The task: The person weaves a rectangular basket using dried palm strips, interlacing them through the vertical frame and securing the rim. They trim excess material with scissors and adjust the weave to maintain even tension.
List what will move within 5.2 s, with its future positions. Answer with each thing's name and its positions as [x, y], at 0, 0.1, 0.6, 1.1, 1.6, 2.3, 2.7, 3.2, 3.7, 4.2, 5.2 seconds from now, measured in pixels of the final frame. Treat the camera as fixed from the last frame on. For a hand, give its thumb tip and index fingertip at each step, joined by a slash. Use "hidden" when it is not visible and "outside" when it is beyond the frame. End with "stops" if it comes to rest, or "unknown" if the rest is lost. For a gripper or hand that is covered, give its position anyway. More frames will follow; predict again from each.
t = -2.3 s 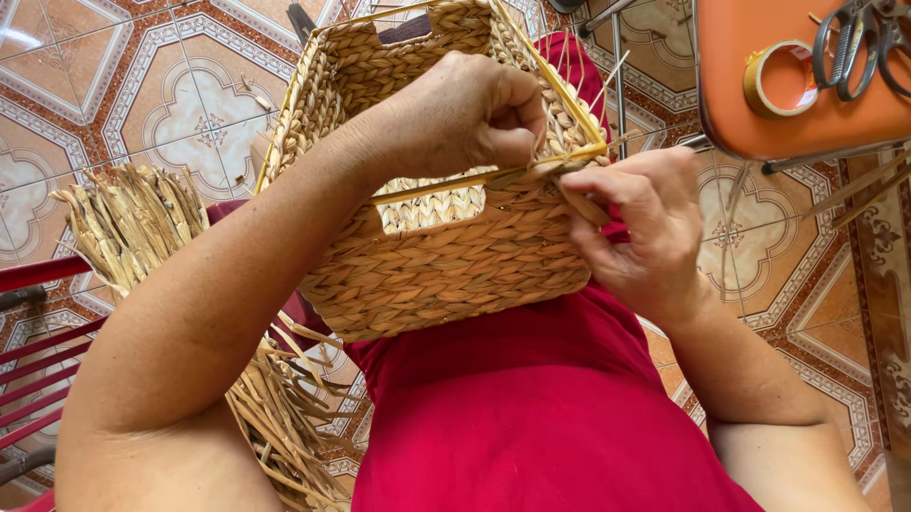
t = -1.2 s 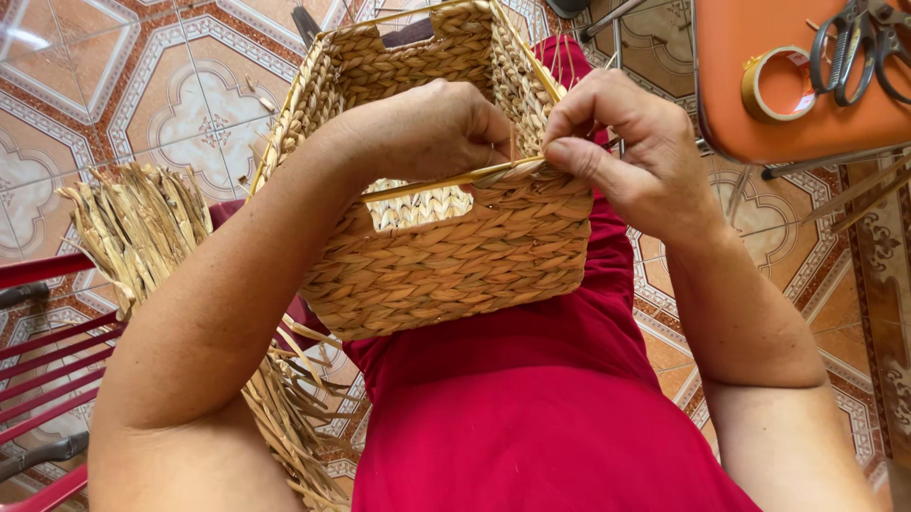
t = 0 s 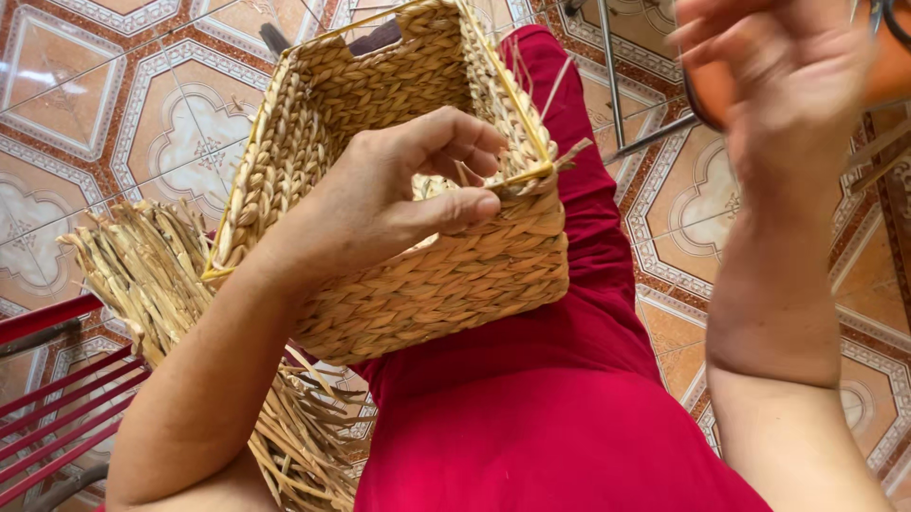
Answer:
woven rectangular basket: [391, 178] [392, 177] [395, 181] [393, 173] [401, 177] [412, 181] [413, 181] [411, 179] stops
large black-handled scissors: outside outside [836, 0] outside outside [716, 130] [824, 80] [676, 124] [674, 127] [653, 122] [556, 259]
left hand: [498, 208]/[499, 162] [496, 201]/[508, 169] [443, 139]/[438, 108] [395, 252]/[399, 245] [443, 240]/[455, 226] [465, 233]/[481, 216] [472, 236]/[488, 216] [460, 232]/[477, 216] [462, 233]/[479, 214] [459, 233]/[475, 215] [516, 171]/[492, 163]
right hand: [738, 29]/[720, 28] outside [791, 30]/outside [777, 20]/outside outside [736, 223]/[721, 90] [840, 194]/[790, 61] [734, 201]/[692, 80] [717, 183]/[659, 103] [712, 159]/[662, 93] [574, 238]/[558, 215]

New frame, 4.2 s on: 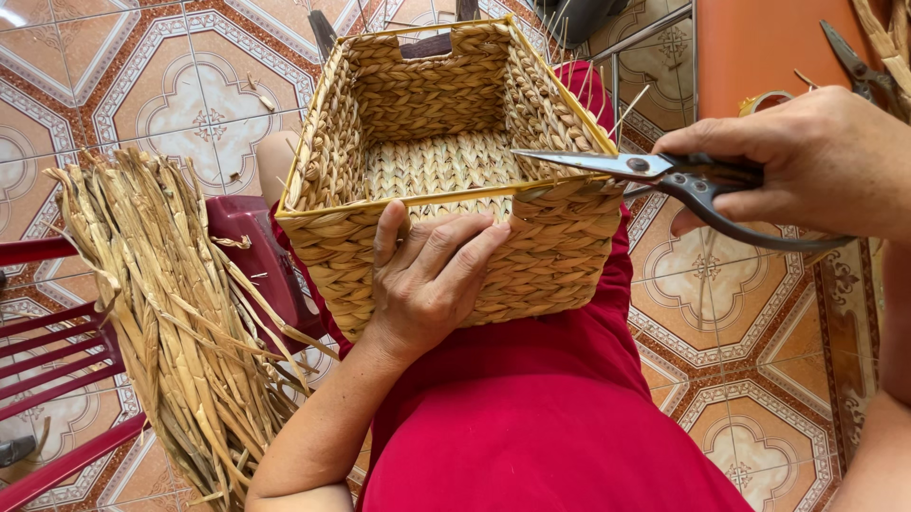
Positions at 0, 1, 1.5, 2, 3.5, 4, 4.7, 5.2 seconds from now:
woven rectangular basket: [444, 174] [445, 172] [448, 178] [409, 175] [483, 112] [485, 113] [486, 117] [488, 135]
large black-handled scissors: [662, 171] [576, 272] [579, 261] [707, 172] [577, 85] [400, 98] [466, 68] [717, 64]
left hand: [479, 238]/[502, 221] [544, 189]/[524, 177] [550, 174]/[544, 160] [460, 128]/[460, 137] [333, 121]/[315, 102] [312, 113]/[300, 109] [308, 104]/[270, 71] [322, 131]/[322, 134]
right hand: [705, 212]/[670, 149] [587, 259]/[578, 235] [592, 251]/[583, 218] [658, 197]/[686, 169] [560, 134]/[583, 68] [438, 113]/[404, 77] [452, 105]/[457, 58] [671, 60]/[709, 33]

